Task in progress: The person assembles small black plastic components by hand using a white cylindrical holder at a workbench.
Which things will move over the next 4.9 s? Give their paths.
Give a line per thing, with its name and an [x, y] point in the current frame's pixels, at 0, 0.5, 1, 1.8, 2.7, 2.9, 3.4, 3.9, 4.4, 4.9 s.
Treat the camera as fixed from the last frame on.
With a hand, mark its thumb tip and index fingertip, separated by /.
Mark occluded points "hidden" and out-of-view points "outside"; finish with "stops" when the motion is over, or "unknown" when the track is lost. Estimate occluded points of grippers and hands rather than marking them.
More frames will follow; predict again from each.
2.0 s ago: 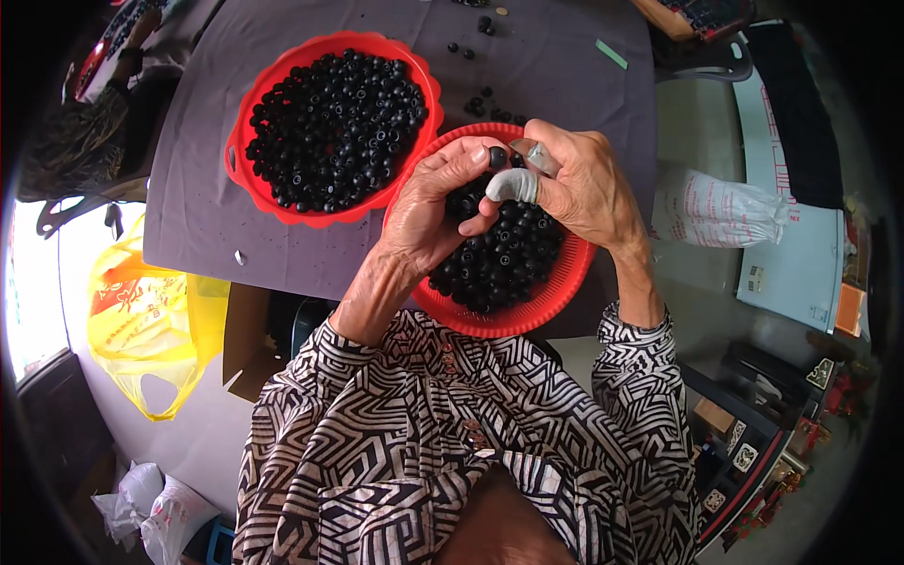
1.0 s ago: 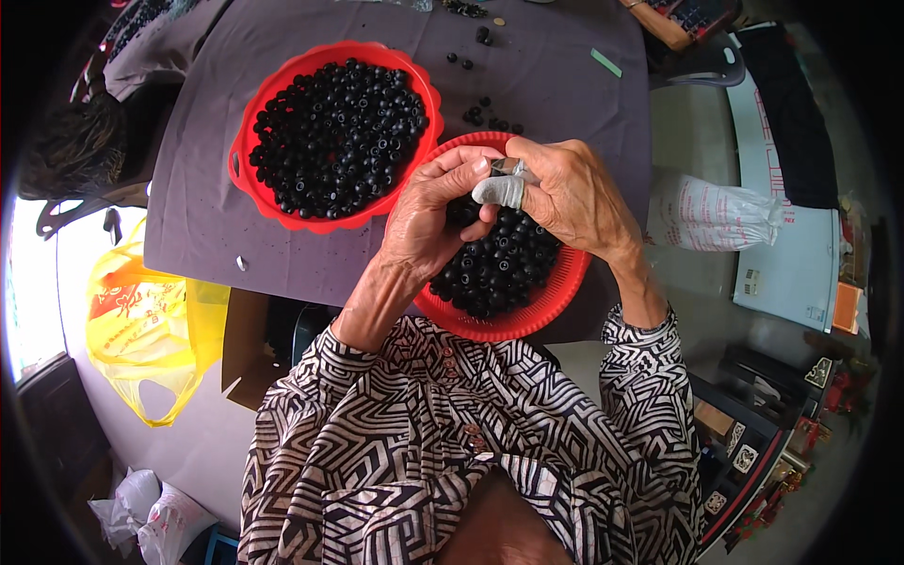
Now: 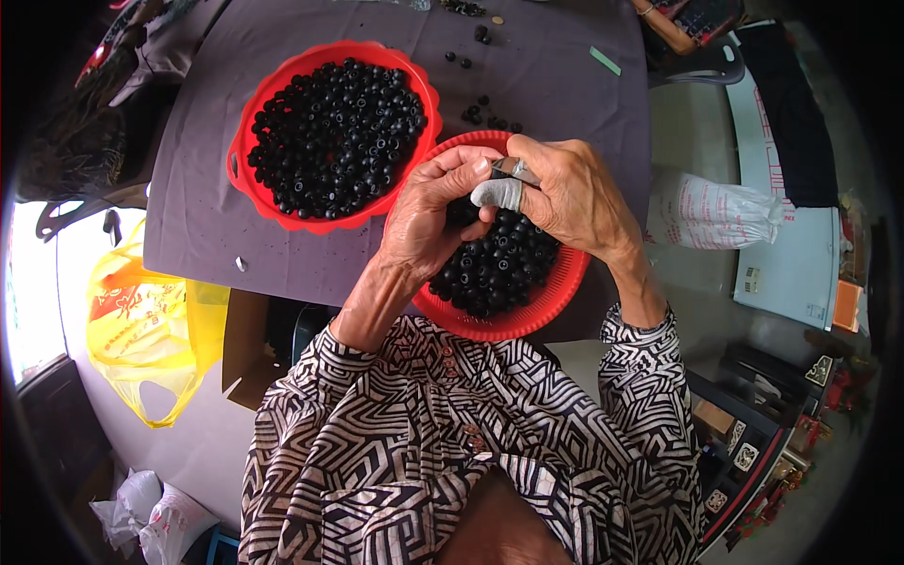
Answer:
small metal knife blade: [516, 171] [514, 174] [515, 168] [529, 201] [510, 156] [504, 156] [510, 163] [531, 153] [548, 151] [523, 155]
handful of small black round pieces: [463, 210] [471, 211] [466, 209] [464, 220] [472, 172] [472, 177] [475, 180] [470, 186] [460, 196] [460, 200]
left hand: [479, 157]/[497, 162] [483, 157]/[504, 166] [479, 156]/[500, 164] [465, 171]/[488, 191] [456, 117]/[495, 127] [462, 116]/[493, 139] [461, 113]/[495, 144] [471, 134]/[488, 144] [473, 147]/[489, 142] [480, 155]/[495, 144]
right hand: [482, 195]/[525, 171] [495, 187]/[529, 176] [484, 189]/[530, 171] [509, 211]/[506, 193] [502, 165]/[487, 139] [508, 171]/[482, 142] [503, 172]/[490, 146] [499, 158]/[489, 131] [498, 178]/[532, 152] [481, 194]/[527, 160]

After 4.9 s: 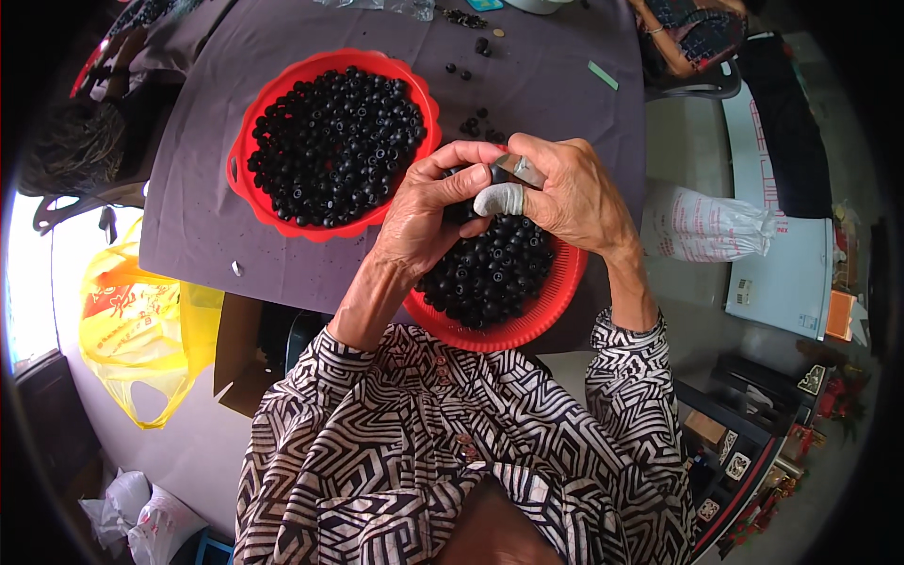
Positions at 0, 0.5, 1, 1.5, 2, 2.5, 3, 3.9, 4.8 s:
small metal knife blade: [521, 168] [511, 175] [521, 172] [522, 183] [534, 193] [501, 183] [504, 178] [548, 160] [516, 160]
handful of small black round pieces: [459, 210] [459, 212] [458, 213] [466, 218] [460, 194] [464, 183] [466, 179] [458, 193] [460, 203]
left hand: [480, 167]/[494, 156] [481, 163]/[497, 158] [478, 161]/[496, 157] [488, 168]/[500, 168] [441, 138]/[486, 151] [448, 134]/[490, 141] [451, 130]/[490, 135] [473, 148]/[490, 148] [476, 148]/[498, 152]
right hand: [479, 205]/[525, 174] [484, 196]/[518, 175] [482, 201]/[533, 177] [494, 204]/[534, 183] [503, 197]/[495, 166] [510, 190]/[495, 162] [505, 181]/[496, 156] [506, 168]/[514, 141] [487, 180]/[530, 167]

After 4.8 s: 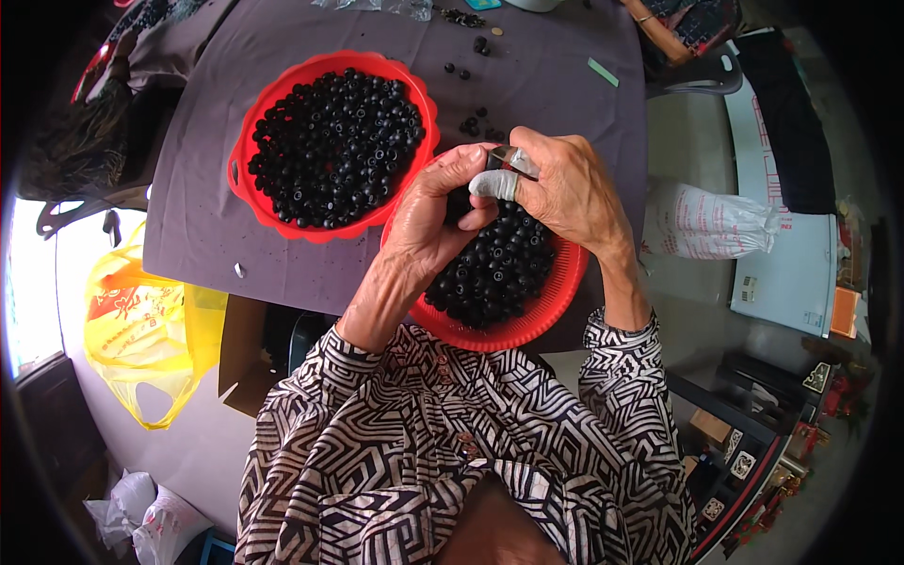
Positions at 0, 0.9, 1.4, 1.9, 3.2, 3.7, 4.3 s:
small metal knife blade: [514, 160] [505, 168] [512, 161] [512, 161] [513, 176] [525, 181] [487, 165]
handful of small black round pieces: [459, 203] [464, 208] [462, 208] [461, 208] [464, 217] [461, 221] [453, 186]
left hand: [474, 148]/[497, 152] [477, 149]/[490, 160] [476, 148]/[489, 160] [474, 145]/[494, 157] [484, 164]/[491, 178] [467, 180]/[489, 191] [446, 147]/[468, 145]
right hand: [486, 180]/[529, 167] [493, 178]/[519, 169] [478, 185]/[526, 169] [478, 184]/[528, 165] [483, 191]/[525, 176] [502, 191]/[520, 179] [489, 171]/[478, 151]

